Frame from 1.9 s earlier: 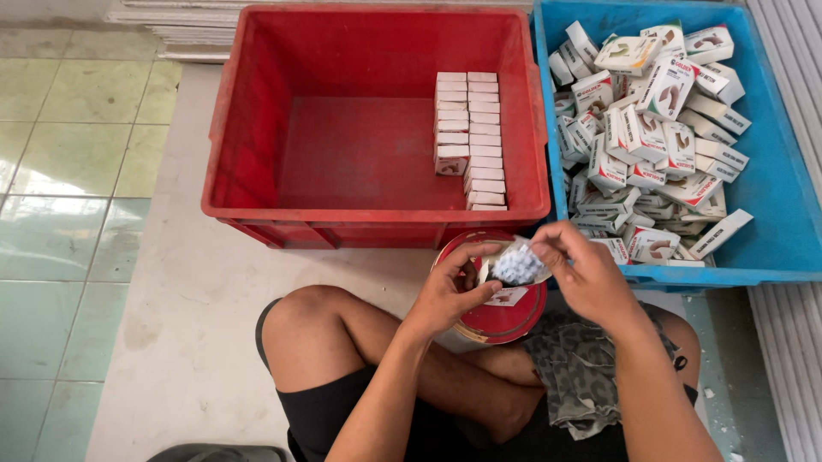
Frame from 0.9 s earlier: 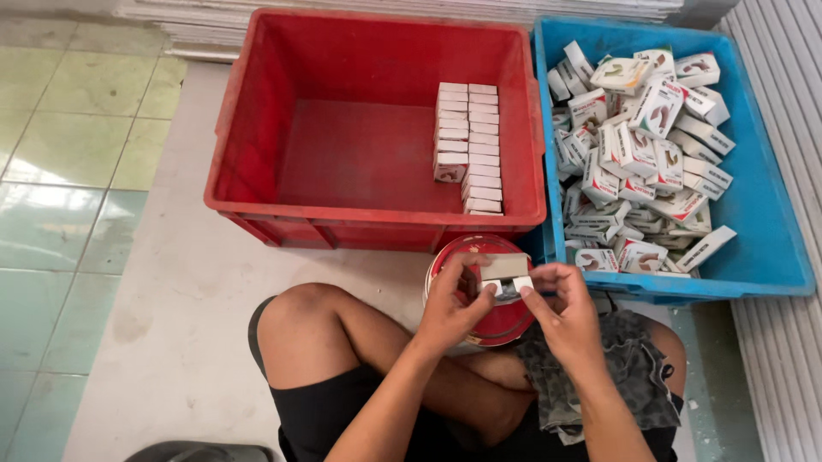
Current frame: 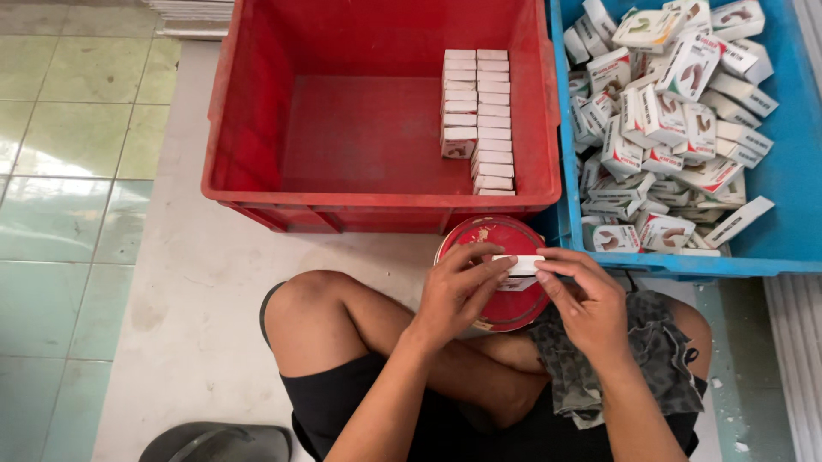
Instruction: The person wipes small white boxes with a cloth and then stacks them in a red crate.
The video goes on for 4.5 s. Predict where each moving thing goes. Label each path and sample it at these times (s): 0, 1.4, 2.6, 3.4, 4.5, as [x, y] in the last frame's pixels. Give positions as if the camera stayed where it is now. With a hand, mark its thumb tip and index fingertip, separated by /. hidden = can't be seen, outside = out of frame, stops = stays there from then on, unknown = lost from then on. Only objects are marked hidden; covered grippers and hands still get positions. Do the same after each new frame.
small white cable clip box: [518, 272] [511, 273] [518, 263] [517, 268] [508, 235]
left hand: [504, 272]/[513, 262] [497, 282]/[498, 239] [515, 302]/[509, 248] [501, 287]/[506, 258] [491, 245]/[499, 202]
right hand: [537, 270]/[534, 264] [497, 265]/[523, 236] [501, 280]/[535, 229] [558, 236]/[544, 267] [527, 234]/[517, 201]

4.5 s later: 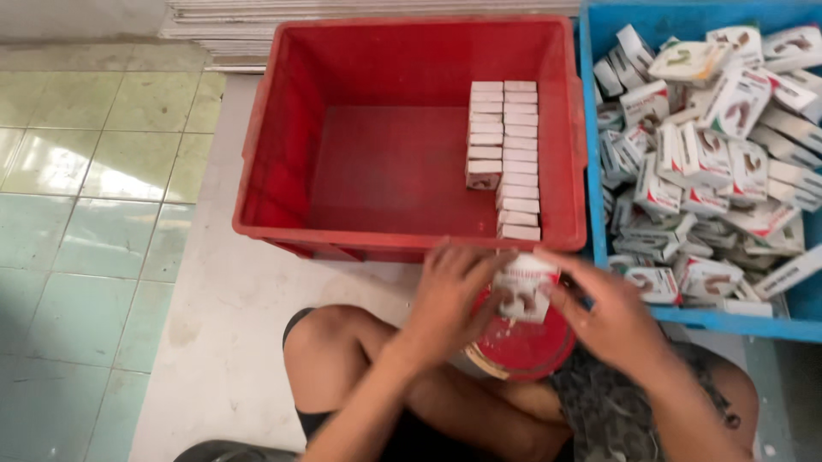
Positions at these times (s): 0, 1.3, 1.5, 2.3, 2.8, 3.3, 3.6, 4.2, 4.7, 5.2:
small white cable clip box: [524, 287] [485, 178] stops
left hand: [505, 297]/[515, 254] [477, 186]/[485, 143] [475, 186]/[485, 141] [482, 198]/[481, 136] [484, 197]/[484, 136] [483, 197]/[485, 136] [483, 197]/[486, 137] [498, 282]/[518, 218] [535, 352]/[539, 328] [537, 353]/[542, 331]
right hand: [544, 287]/[534, 252] [496, 181]/[501, 138] [493, 192]/[503, 137] [491, 196]/[505, 138] [492, 197]/[503, 141] [492, 195]/[501, 141] [493, 196]/[502, 140] [513, 251]/[512, 182] [533, 335]/[527, 307] [552, 358]/[546, 328]

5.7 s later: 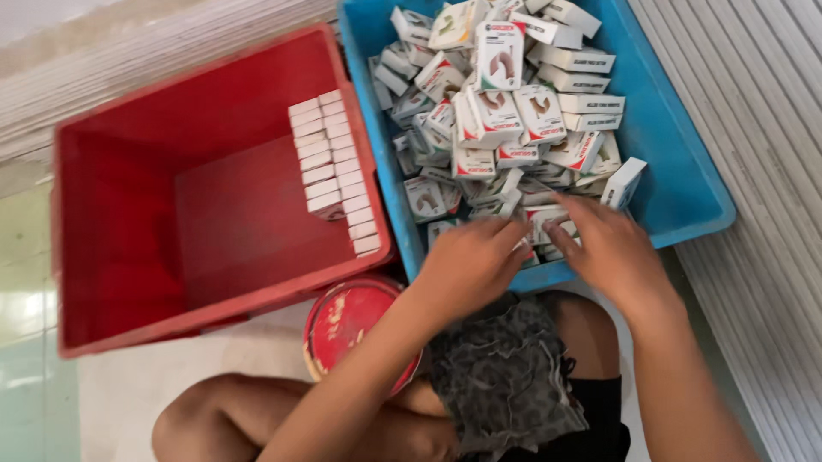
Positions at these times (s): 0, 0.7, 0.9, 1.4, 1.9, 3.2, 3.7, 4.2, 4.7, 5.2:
small white cable clip box: [548, 225] [541, 216] [538, 213] [529, 204] [361, 335] [365, 351] [363, 352] [357, 347] [322, 366] [329, 363]
gray patterned cloth: [503, 379] [503, 379] [503, 379] [503, 379] [503, 379] [434, 387] [403, 353] [400, 363] [427, 345] [414, 389]
left hand: [525, 246]/[526, 231] [554, 229]/[559, 204] [553, 220]/[561, 204] [514, 230]/[531, 177] [369, 375]/[336, 303] [371, 389]/[340, 318] [367, 395]/[338, 321] [367, 394]/[332, 318] [348, 404]/[303, 333] [341, 409]/[310, 327]
right hand: [554, 232]/[552, 198] [548, 238]/[562, 200] [554, 239]/[569, 191] [518, 217]/[523, 192] [359, 377]/[368, 283] [424, 382]/[411, 345] [391, 338]/[361, 304] [374, 387]/[339, 370] [415, 326]/[403, 298] [414, 397]/[375, 374]

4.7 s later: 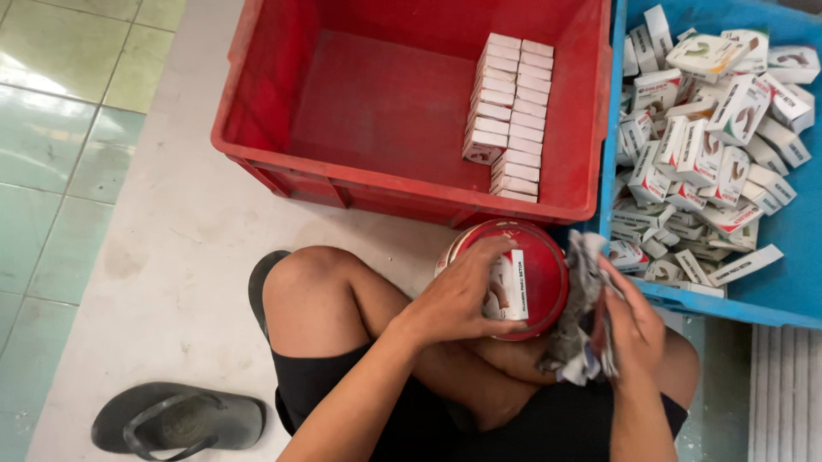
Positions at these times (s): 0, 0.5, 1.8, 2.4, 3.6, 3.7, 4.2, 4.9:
small white cable clip box: [506, 285] [519, 286] [520, 283] [501, 281] [508, 292] [509, 294] [533, 276] [536, 278]
gray patterned cloth: [581, 312] [564, 343] [553, 330] [556, 313] [541, 309] [545, 305] [599, 341] [568, 306]
left hand: [520, 329]/[515, 247] [524, 331]/[516, 245] [499, 325]/[516, 249] [499, 325]/[504, 243] [511, 345]/[519, 246] [515, 348]/[519, 246] [520, 291]/[530, 266] [523, 292]/[527, 266]
right hand: [607, 291]/[601, 262] [582, 350]/[565, 315] [529, 334]/[509, 304] [517, 320]/[496, 290] [542, 274]/[526, 244] [548, 268]/[529, 238] [639, 324]/[638, 290] [583, 302]/[572, 259]

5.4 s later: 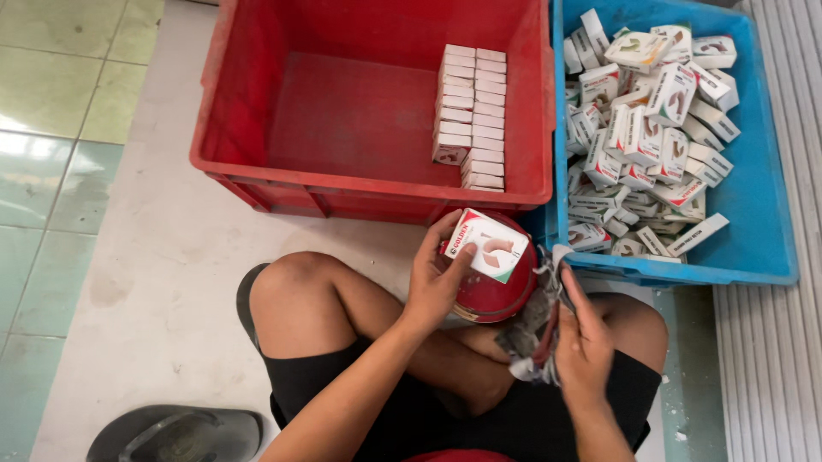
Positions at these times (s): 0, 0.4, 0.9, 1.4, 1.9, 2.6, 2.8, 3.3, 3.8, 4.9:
small white cable clip box: [487, 245] [494, 251] [487, 248] [493, 263] [497, 269] [494, 273] [494, 273] [509, 275] [498, 264] [498, 261]
gray patterned cloth: [539, 321] [513, 323] [509, 329] [487, 377] stops
left hand: [470, 245]/[462, 213] [478, 255]/[468, 217] [483, 263]/[472, 224] [489, 278]/[492, 252] [492, 281]/[498, 257] [495, 288]/[498, 270] [488, 286]/[493, 269] [503, 275]/[490, 270] [501, 277]/[506, 240] [489, 268]/[498, 249]
right hand: [563, 306]/[567, 271] [519, 304]/[526, 267] [499, 403]/[458, 371] [511, 292]/[516, 248] [505, 269]/[509, 242] [499, 286]/[514, 243] [497, 290]/[515, 244] [496, 286]/[524, 235] [494, 273]/[510, 262] [497, 273]/[510, 252]

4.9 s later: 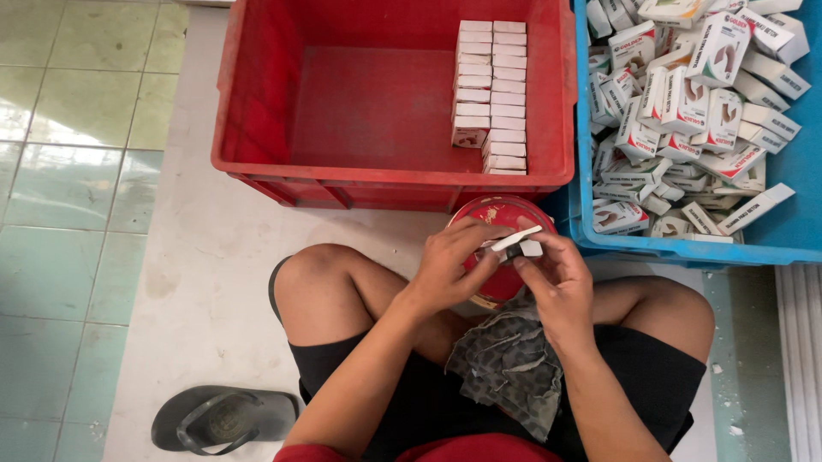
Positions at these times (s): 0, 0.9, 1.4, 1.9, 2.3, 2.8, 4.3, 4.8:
small white cable clip box: [514, 246] [524, 253] [516, 255] [523, 248] [521, 252] [522, 251] [536, 256] [534, 253]
clear bag of cable clips: hidden hidden hidden [520, 254] [519, 257] [516, 255] [548, 237] [540, 244]
left hand: [502, 254]/[511, 234] [485, 242]/[499, 240] [482, 240]/[491, 265] [492, 247]/[517, 242] [521, 262]/[518, 233] [519, 269]/[524, 232] [522, 267]/[526, 221] [521, 267]/[525, 223]
right hand: [514, 259]/[528, 236] [567, 246]/[556, 235] [558, 250]/[533, 261] [546, 252]/[544, 236] [549, 258]/[540, 244] [533, 263]/[544, 264] [568, 214]/[568, 228] [563, 235]/[561, 235]

